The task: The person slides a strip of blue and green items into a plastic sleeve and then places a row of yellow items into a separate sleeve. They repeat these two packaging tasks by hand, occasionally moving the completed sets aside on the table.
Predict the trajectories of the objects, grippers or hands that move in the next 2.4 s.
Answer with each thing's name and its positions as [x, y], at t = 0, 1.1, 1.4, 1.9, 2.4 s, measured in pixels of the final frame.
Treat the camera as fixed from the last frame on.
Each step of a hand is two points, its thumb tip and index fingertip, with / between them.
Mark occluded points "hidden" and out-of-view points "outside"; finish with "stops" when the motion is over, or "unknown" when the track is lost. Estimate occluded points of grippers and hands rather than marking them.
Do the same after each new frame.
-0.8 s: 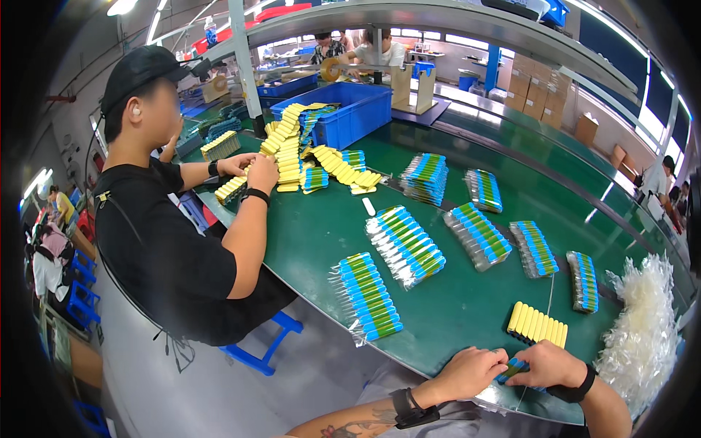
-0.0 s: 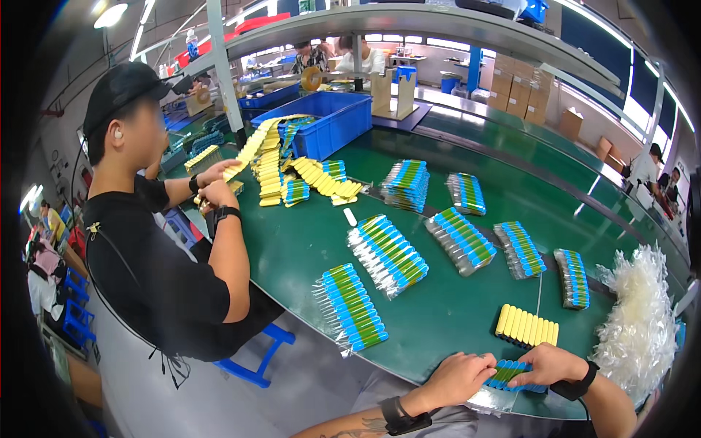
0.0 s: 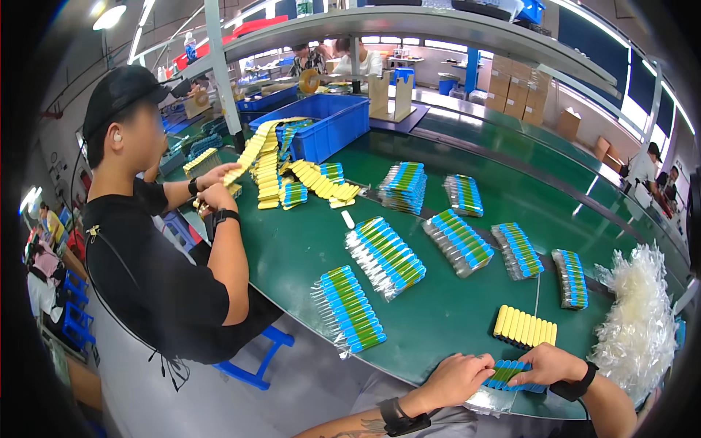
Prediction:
right hand: [509, 387]/[520, 379] [519, 388]/[524, 378] [519, 393]/[523, 382] [528, 386]/[534, 377] [526, 391]/[531, 381]

